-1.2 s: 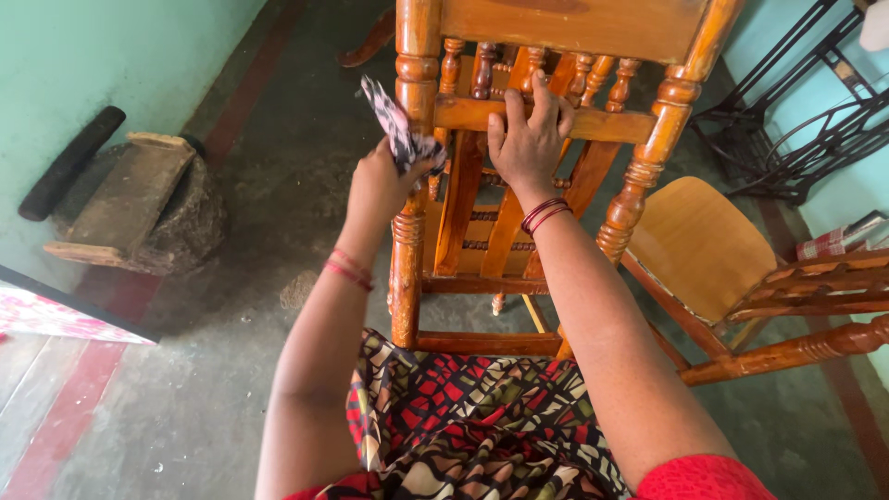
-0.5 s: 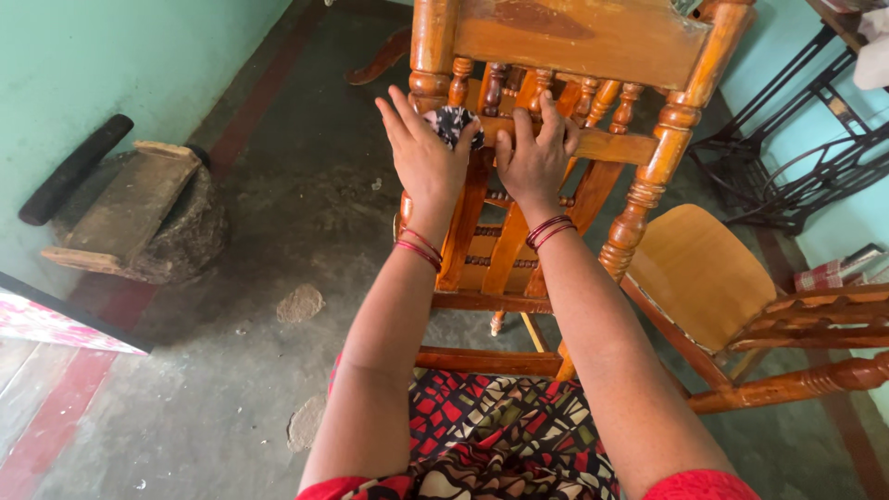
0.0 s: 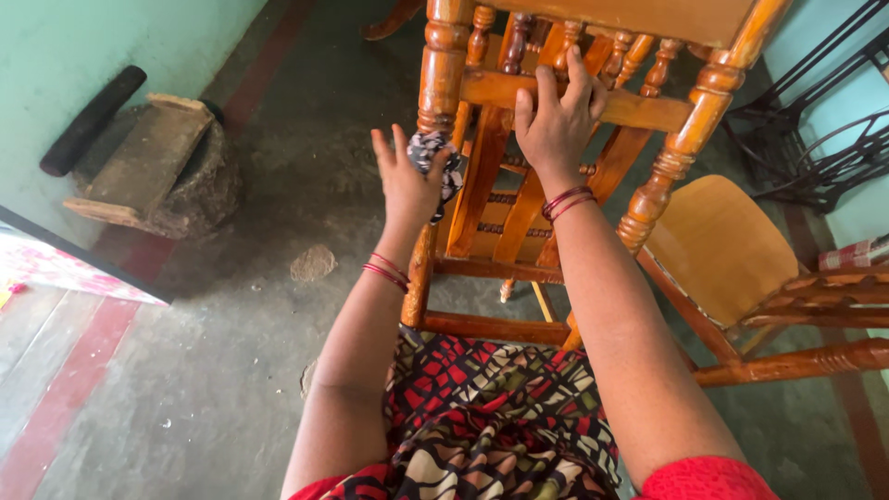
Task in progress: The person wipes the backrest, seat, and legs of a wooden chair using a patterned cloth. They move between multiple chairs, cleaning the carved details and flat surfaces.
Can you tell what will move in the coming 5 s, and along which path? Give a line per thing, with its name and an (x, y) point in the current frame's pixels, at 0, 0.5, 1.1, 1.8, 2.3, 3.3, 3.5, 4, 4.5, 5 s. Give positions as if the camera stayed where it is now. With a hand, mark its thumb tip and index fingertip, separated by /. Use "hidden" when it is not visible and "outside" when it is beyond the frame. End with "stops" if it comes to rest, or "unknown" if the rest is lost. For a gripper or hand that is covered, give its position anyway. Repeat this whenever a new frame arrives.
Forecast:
black, white and pink patterned cloth: (436, 164) (433, 135) (425, 138) (408, 118) (422, 111) (422, 119) (412, 131) (437, 143) (467, 139) (501, 135)
left hand: (446, 151)/(388, 120) (462, 135)/(420, 112) (445, 148)/(446, 128) (399, 110)/(383, 79) (459, 115)/(388, 90) (450, 121)/(438, 121) (422, 128)/(443, 124) (456, 154)/(415, 123) (483, 226)/(452, 166) (423, 161)/(401, 128)
right hand: (525, 91)/(542, 71) (526, 91)/(543, 72) (529, 88)/(543, 71) (526, 91)/(541, 72) (523, 90)/(539, 71) (527, 91)/(543, 73) (529, 90)/(545, 71) (532, 91)/(546, 69) (470, 200)/(475, 166) (477, 142)/(502, 117)

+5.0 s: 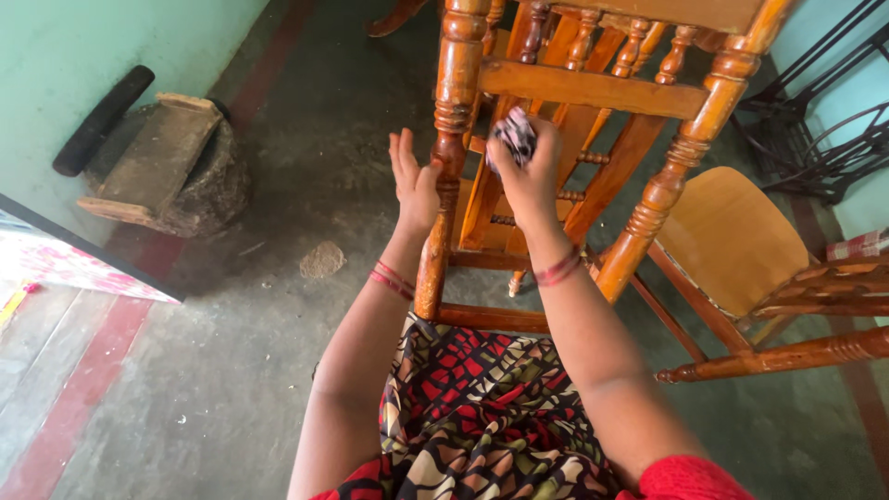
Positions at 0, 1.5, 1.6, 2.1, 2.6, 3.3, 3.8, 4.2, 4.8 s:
black, white and pink patterned cloth: (514, 137) (455, 187) (438, 195) (467, 213) (424, 201) (430, 288) (452, 227) (444, 298) (486, 296)
left hand: (435, 163)/(413, 130) (420, 180)/(437, 173) (419, 179)/(435, 174) (420, 182)/(436, 185) (418, 180)/(432, 178) (408, 216)/(429, 222) (460, 176)/(429, 154) (451, 181)/(416, 152) (444, 182)/(415, 155)
right hand: (491, 145)/(515, 120) (455, 199)/(446, 188) (445, 196)/(437, 187) (458, 208)/(461, 202) (420, 213)/(417, 198) (436, 299)/(427, 286) (435, 243)/(435, 234) (454, 304)/(445, 299) (487, 305)/(479, 297)

